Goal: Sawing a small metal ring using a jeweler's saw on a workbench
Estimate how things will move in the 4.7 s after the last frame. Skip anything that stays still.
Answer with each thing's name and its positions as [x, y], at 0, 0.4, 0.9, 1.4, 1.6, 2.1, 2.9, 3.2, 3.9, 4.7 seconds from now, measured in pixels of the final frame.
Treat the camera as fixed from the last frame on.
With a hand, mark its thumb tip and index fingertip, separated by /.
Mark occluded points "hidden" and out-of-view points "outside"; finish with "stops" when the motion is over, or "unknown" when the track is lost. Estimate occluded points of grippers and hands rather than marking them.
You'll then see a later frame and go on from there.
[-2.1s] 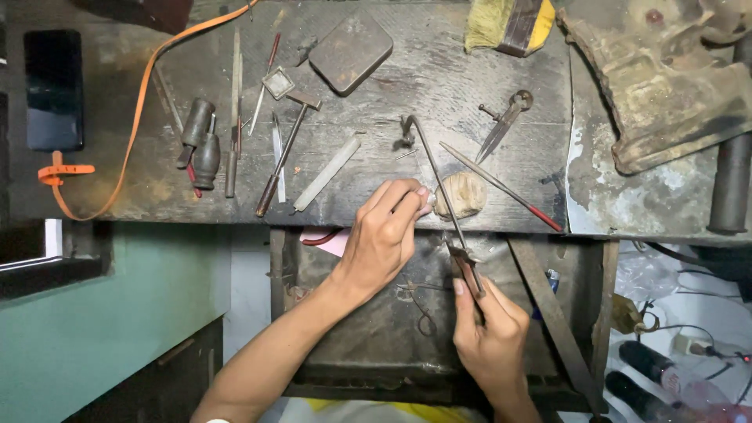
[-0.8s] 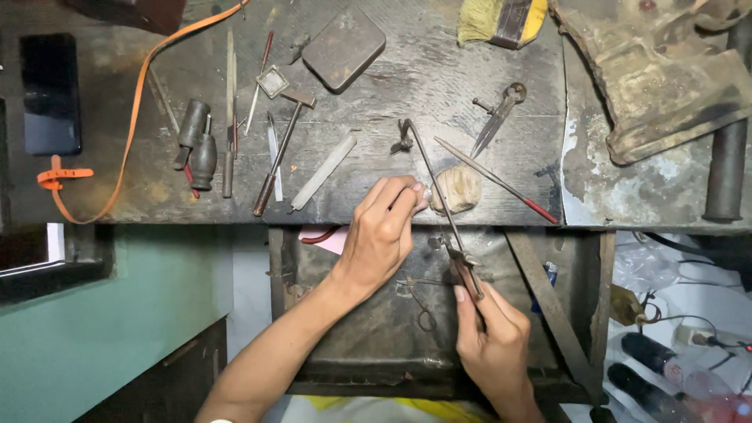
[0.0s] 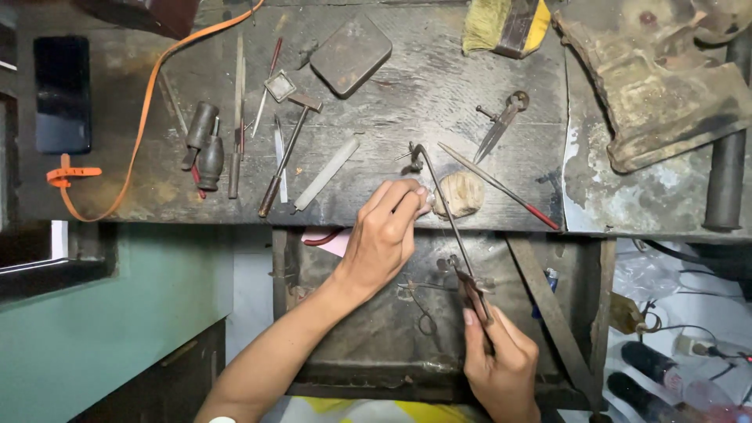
jeweler's saw: [458, 239] [456, 224] [448, 210] [457, 234] [448, 212] [511, 221] [601, 231] [482, 253] [503, 245] [459, 229]
small silver ring: [429, 200] [429, 200] [430, 199] [430, 199] [430, 198] [429, 197] [409, 198] [409, 198] [409, 198] [435, 199]
white candle: [327, 174] [327, 174] [327, 174] [327, 174] [327, 174] [327, 174] [336, 166] [397, 250] [343, 185] [343, 185]
left hand: [413, 199]/[419, 207] [417, 200]/[418, 209] [415, 200]/[421, 206] [418, 199]/[418, 207] [420, 199]/[419, 208] [423, 202]/[424, 198] [344, 184]/[325, 168] [395, 262]/[398, 243] [400, 212]/[402, 186] [428, 202]/[429, 198]
right hand: [469, 317]/[468, 293] [464, 301]/[464, 282] [457, 286]/[454, 265] [469, 309]/[467, 289] [456, 286]/[453, 269] [494, 304]/[504, 279] [509, 328]/[552, 278] [461, 337]/[478, 298] [478, 322]/[496, 292] [462, 301]/[463, 282]

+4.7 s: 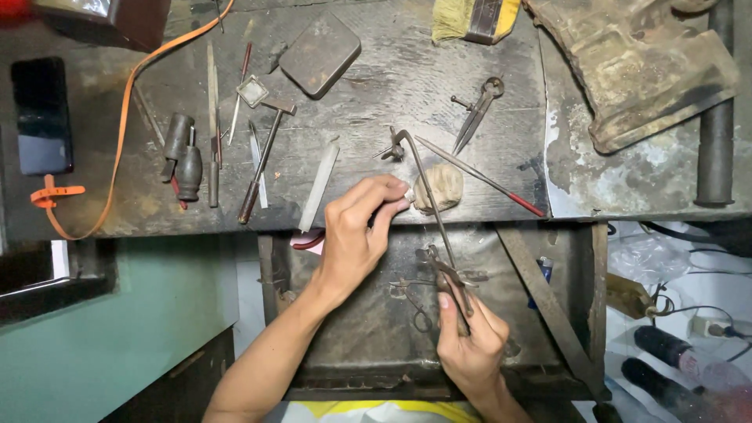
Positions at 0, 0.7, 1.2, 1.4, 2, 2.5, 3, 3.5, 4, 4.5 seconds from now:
jeweler's saw: [439, 223] [444, 227] [433, 208] [435, 212] [446, 234] [428, 203] [438, 215] [498, 207] [529, 209] [536, 204]
right hand: [446, 297]/[447, 278] [452, 299]/[452, 276] [443, 282]/[440, 254] [446, 284]/[442, 257] [457, 306]/[454, 277] [439, 278]/[437, 250] [448, 288]/[447, 258] [482, 294]/[488, 269] [500, 292]/[506, 273] [498, 283]/[508, 265]

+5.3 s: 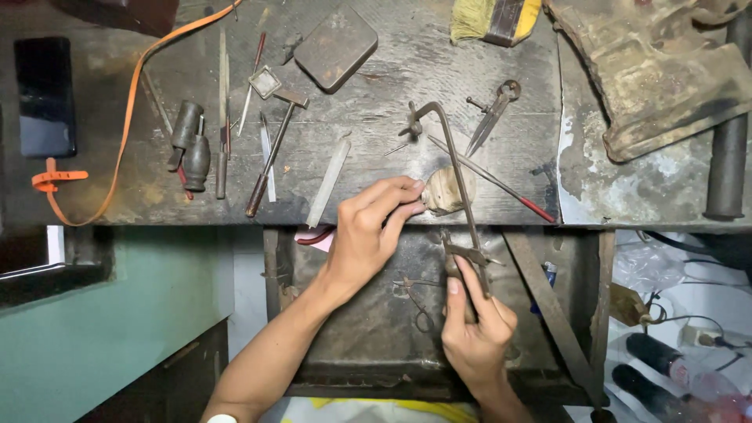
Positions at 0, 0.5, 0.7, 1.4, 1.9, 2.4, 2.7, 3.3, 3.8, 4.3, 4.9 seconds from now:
jeweler's saw: [465, 206] [461, 200] [462, 213] [464, 226] [462, 201] [528, 213] [540, 215] [539, 218] [446, 247] [437, 250] [489, 230]
small silver ring: [424, 195] [424, 196] [425, 194] [425, 196] [426, 195] [422, 191] [417, 189] [382, 189] [382, 189] [382, 189] [405, 188]
white candle: [329, 182] [329, 182] [329, 182] [329, 182] [329, 182] [329, 182] [329, 182] [329, 182] [398, 255] [331, 189] [310, 182]
left hand: [417, 203]/[420, 194] [421, 199]/[420, 196] [417, 197]/[421, 198] [416, 198]/[414, 209] [418, 197]/[415, 210] [414, 195]/[418, 186] [409, 193]/[416, 184] [345, 191]/[334, 171] [389, 262]/[397, 246] [324, 201]/[323, 188] [403, 193]/[405, 182]
right hand: [455, 283]/[461, 260] [444, 275]/[451, 251] [445, 290]/[452, 265] [451, 307]/[454, 277] [442, 280]/[447, 251] [483, 294]/[493, 272] [490, 291]/[499, 271] [486, 296]/[498, 277] [447, 313]/[458, 295] [446, 315]/[454, 295] [464, 304]/[480, 284]

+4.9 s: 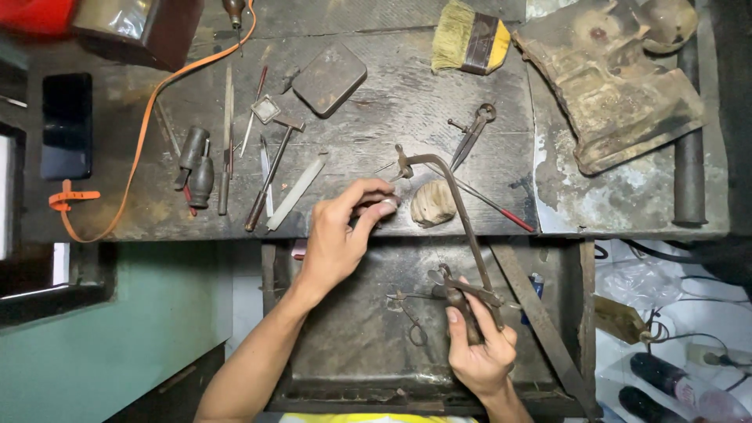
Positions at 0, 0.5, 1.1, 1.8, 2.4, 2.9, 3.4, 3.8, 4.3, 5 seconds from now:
jeweler's saw: [472, 240] [478, 237] [460, 227] [440, 225] [443, 224] [448, 225] [468, 244] [459, 230] [454, 229] [463, 237]
small silver ring: [390, 200] [399, 202] [407, 212] stops
left hand: [388, 204]/[390, 194] [402, 210]/[407, 196] [405, 220]/[401, 215] stops
right hand: [451, 311]/[465, 291] [454, 308]/[468, 291] [439, 312]/[458, 282] [433, 300]/[438, 275] [434, 298]/[439, 273] [439, 300]/[442, 272] [465, 325]/[465, 293] [454, 306]/[452, 277] [451, 306]/[447, 276] [459, 318]/[455, 286]

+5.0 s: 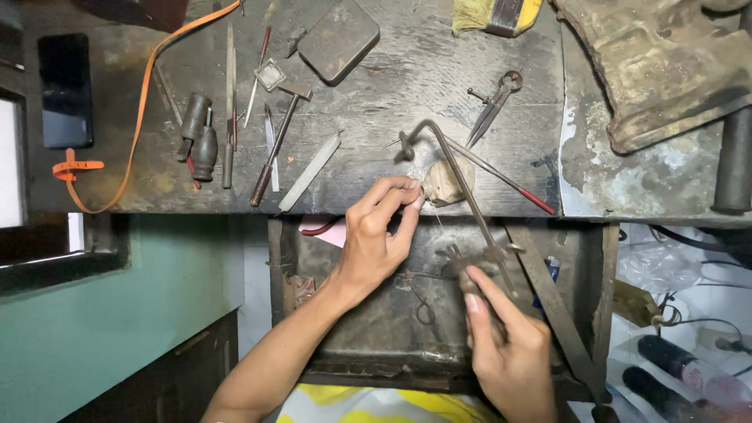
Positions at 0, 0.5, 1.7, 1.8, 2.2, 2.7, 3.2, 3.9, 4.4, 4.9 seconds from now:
jeweler's saw: [479, 220] [466, 193] [473, 202] [474, 201] [475, 202] [476, 218] [470, 193] [469, 195] [478, 222] [477, 214]
left hand: [417, 199]/[416, 199] [416, 199]/[416, 197] [415, 198]/[413, 197] [418, 198]/[416, 183] [416, 196]/[415, 198] stops
right hand: [471, 304]/[469, 271] [458, 273]/[456, 244] [458, 283]/[458, 252] [457, 284]/[459, 251] [455, 283]/[457, 253] [459, 304]/[461, 271] [452, 278]/[455, 246] [451, 281]/[453, 249] [460, 308]/[465, 277] [459, 297]/[462, 267]

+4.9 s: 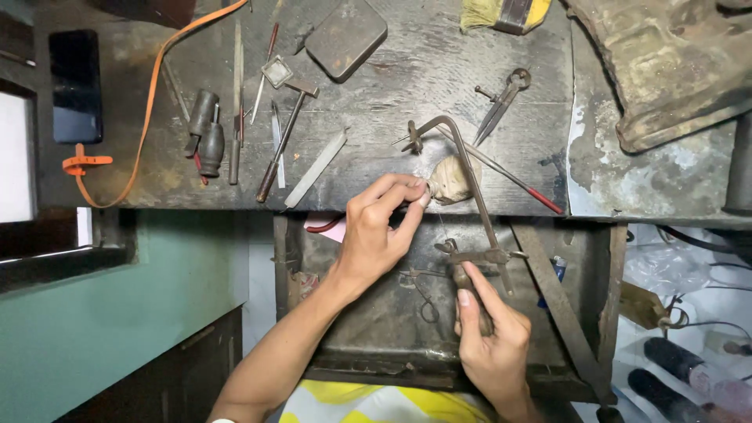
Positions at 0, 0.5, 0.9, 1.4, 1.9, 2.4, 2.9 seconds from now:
right hand: [464, 296]/[467, 265] [461, 305]/[464, 273] [465, 307]/[468, 277] [452, 294]/[456, 263] [453, 288]/[458, 258] [453, 305]/[459, 275] [467, 314]/[470, 276]

